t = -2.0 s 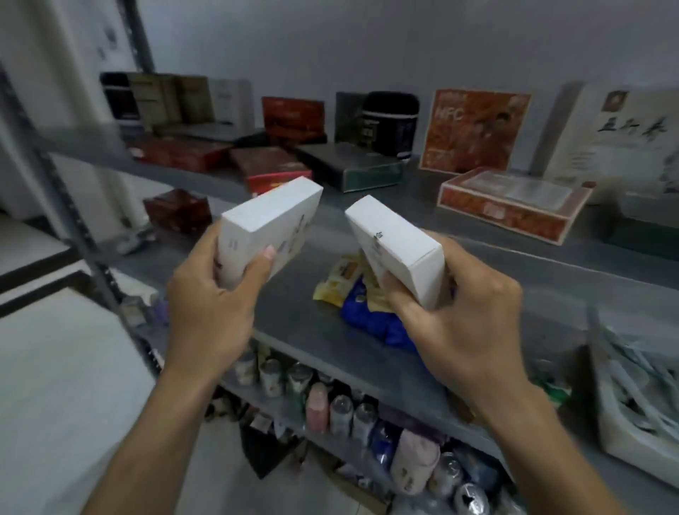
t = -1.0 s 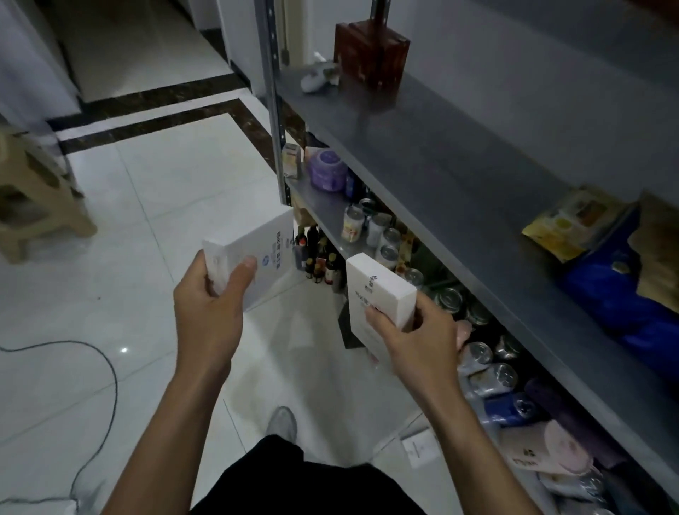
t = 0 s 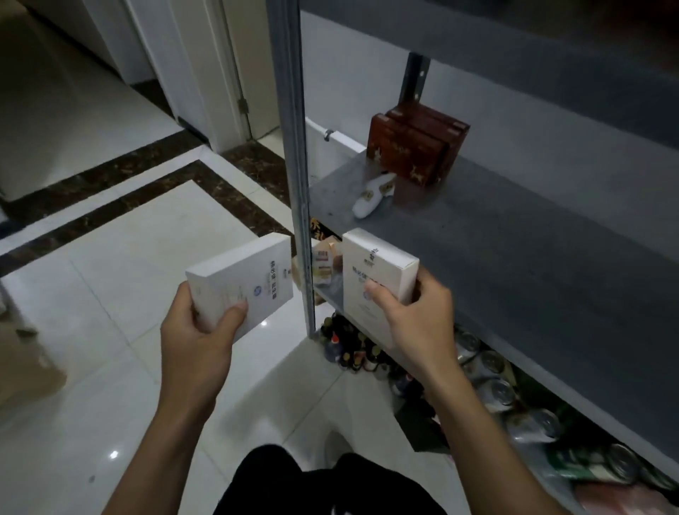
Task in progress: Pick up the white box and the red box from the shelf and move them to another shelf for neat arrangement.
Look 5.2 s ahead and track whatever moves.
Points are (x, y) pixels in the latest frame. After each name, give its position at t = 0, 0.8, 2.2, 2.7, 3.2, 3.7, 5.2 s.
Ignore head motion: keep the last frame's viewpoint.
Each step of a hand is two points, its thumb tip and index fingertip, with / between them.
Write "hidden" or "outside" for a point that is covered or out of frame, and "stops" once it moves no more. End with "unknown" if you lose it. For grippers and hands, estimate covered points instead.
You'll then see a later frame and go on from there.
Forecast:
white probiotic box: (244, 285) (364, 47) outside outside outside outside outside
white probiotic box: (377, 282) (457, 105) outside outside outside outside outside
left hand: (240, 296)/(223, 276) (330, 40)/(330, 14) outside outside outside outside outside
right hand: (368, 281)/(384, 263) (485, 93)/(545, 77) outside outside outside outside outside

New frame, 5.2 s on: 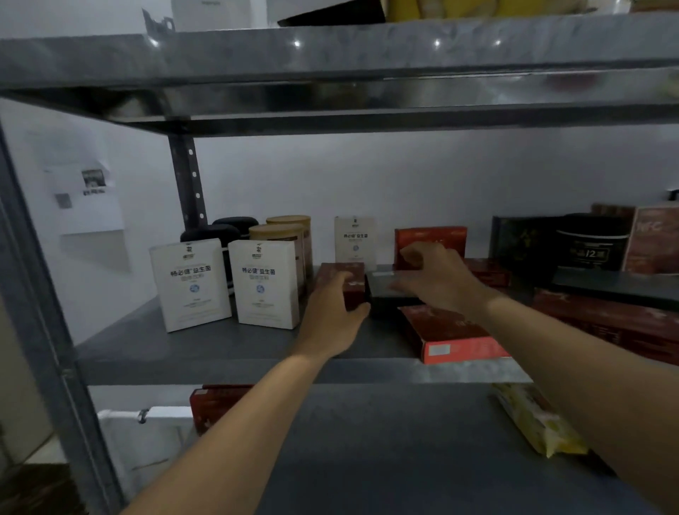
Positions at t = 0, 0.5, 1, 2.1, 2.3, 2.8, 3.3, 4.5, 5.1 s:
small dark red box: (344, 279) (344, 279) (347, 276) (408, 243) (438, 246) (490, 254) (481, 251) (495, 259) (495, 259)
left hand: (370, 302)/(359, 272) (357, 304)/(350, 270) (358, 296)/(331, 265) (406, 274)/(389, 224) (429, 273)/(401, 225) (424, 281)/(409, 254) (435, 283)/(419, 253) (398, 262)/(382, 245) (268, 305)/(259, 298)
right hand: (388, 285)/(401, 251) (378, 276)/(393, 271) (382, 276)/(404, 278) (419, 233)/(438, 227) (446, 233)/(476, 235) (467, 244)/(518, 260) (467, 246)/(501, 250) (421, 245)/(430, 239) (306, 281)/(324, 266)

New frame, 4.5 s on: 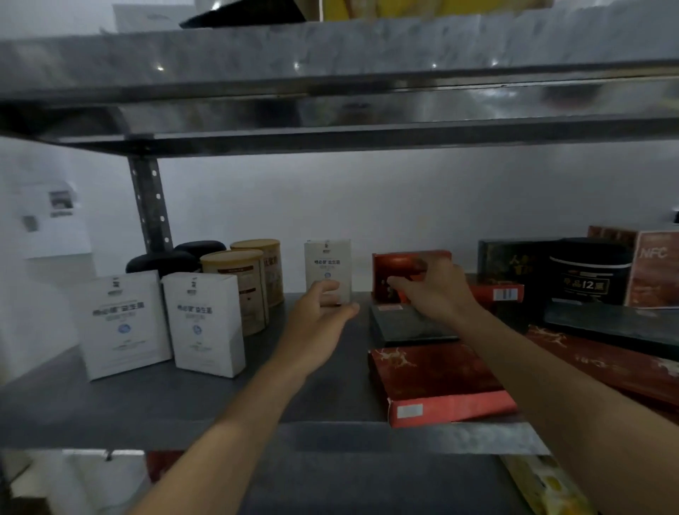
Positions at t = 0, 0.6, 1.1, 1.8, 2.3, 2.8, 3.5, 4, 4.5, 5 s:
white probiotic box: (122, 324) (122, 324) (122, 324) (168, 330) (266, 306) (298, 278) (265, 254) stops
white probiotic box: (204, 323) (204, 323) (202, 325) (288, 288) (354, 265) (371, 263) (359, 263) (327, 290) stops
left hand: (356, 300)/(341, 277) (188, 357)/(183, 345) (109, 334)/(65, 314) (191, 341)/(185, 315) (282, 320)/(277, 297) (309, 296)/(303, 280) (307, 291)/(291, 272) (318, 304)/(291, 271) (327, 323)/(311, 280) (327, 315)/(312, 277)
right hand: (388, 277)/(401, 269) (239, 325)/(264, 306) (195, 328)/(221, 311) (288, 290)/(303, 278) (358, 265)/(372, 263) (374, 264)/(386, 260) (367, 265)/(378, 251) (331, 294)/(345, 279) (334, 316)/(345, 273) (333, 298)/(343, 281)

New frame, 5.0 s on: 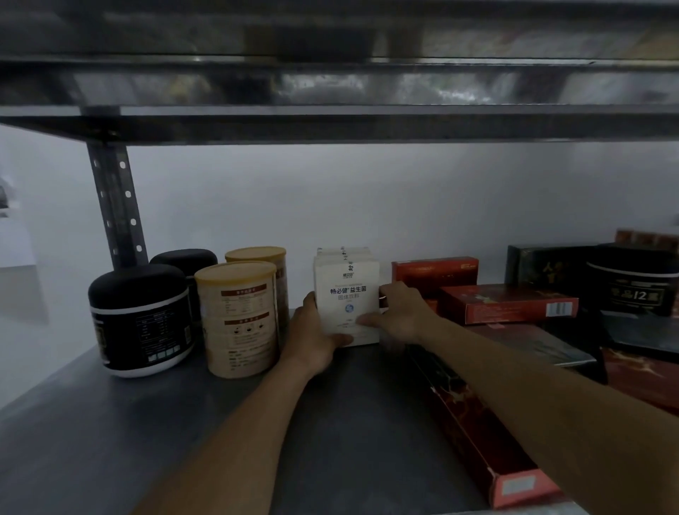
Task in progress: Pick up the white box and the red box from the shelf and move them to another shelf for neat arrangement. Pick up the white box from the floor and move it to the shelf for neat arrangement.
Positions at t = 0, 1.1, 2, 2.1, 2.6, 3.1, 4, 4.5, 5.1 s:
left hand: (353, 339)/(330, 293) (353, 334)/(332, 291) (350, 324)/(328, 292) (348, 321)/(321, 290) (345, 320)/(313, 293) (341, 331)/(319, 309) outside outside outside
right hand: (358, 319)/(365, 297) (367, 314)/(373, 295) (367, 308)/(385, 282) (367, 304)/(386, 278) (369, 302)/(391, 279) (399, 323)/(426, 296) unknown

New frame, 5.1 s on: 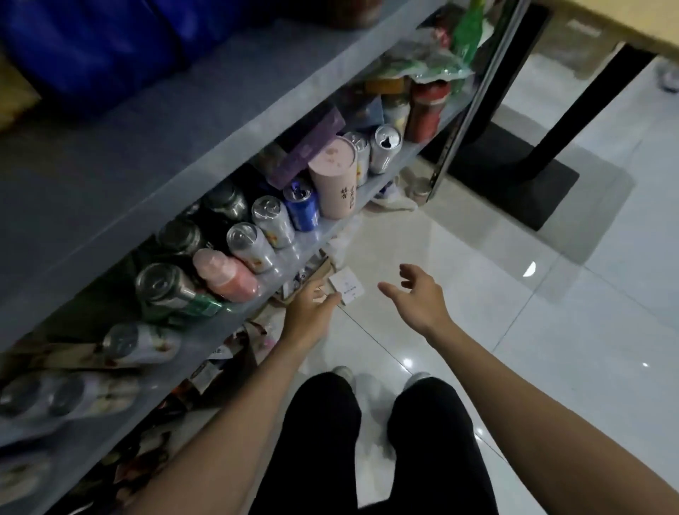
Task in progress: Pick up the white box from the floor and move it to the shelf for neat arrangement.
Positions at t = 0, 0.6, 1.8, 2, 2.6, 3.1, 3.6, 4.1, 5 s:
white probiotic box: (346, 285) (346, 285) (348, 286) (350, 287) (388, 271) (483, 230) (410, 210) outside hidden
left hand: (339, 293)/(330, 282) (338, 280)/(330, 273) (341, 272)/(336, 267) (342, 279)/(337, 263) (377, 270)/(376, 250) (416, 227)/(412, 212) (169, 353)/(161, 337) unknown
right hand: (379, 282)/(401, 264) (351, 289)/(366, 276) (352, 299)/(358, 276) (360, 295)/(358, 273) (389, 270)/(391, 254) (480, 231)/(498, 210) (400, 210)/(408, 150) outside unknown

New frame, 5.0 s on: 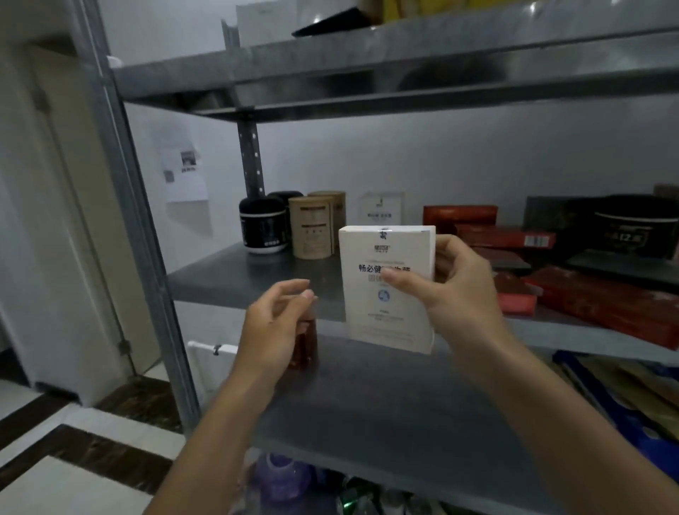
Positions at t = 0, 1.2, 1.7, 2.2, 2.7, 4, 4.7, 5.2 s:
white probiotic box: (387, 287) (376, 234) (378, 231) stops
left hand: (308, 290)/(314, 282) (361, 246)/(359, 227) (364, 241)/(359, 222) (365, 241)/(360, 224) (365, 243)/(360, 226) (375, 245)/(371, 235) (467, 217)/(455, 209) (476, 221)/(459, 219)
right hand: (381, 272)/(405, 246) (379, 237)/(390, 219) (383, 236)/(395, 224) (385, 238)/(400, 227) (384, 239)/(398, 228) (416, 231)/(445, 215) (506, 206)/(531, 215) (507, 220)/(526, 236)

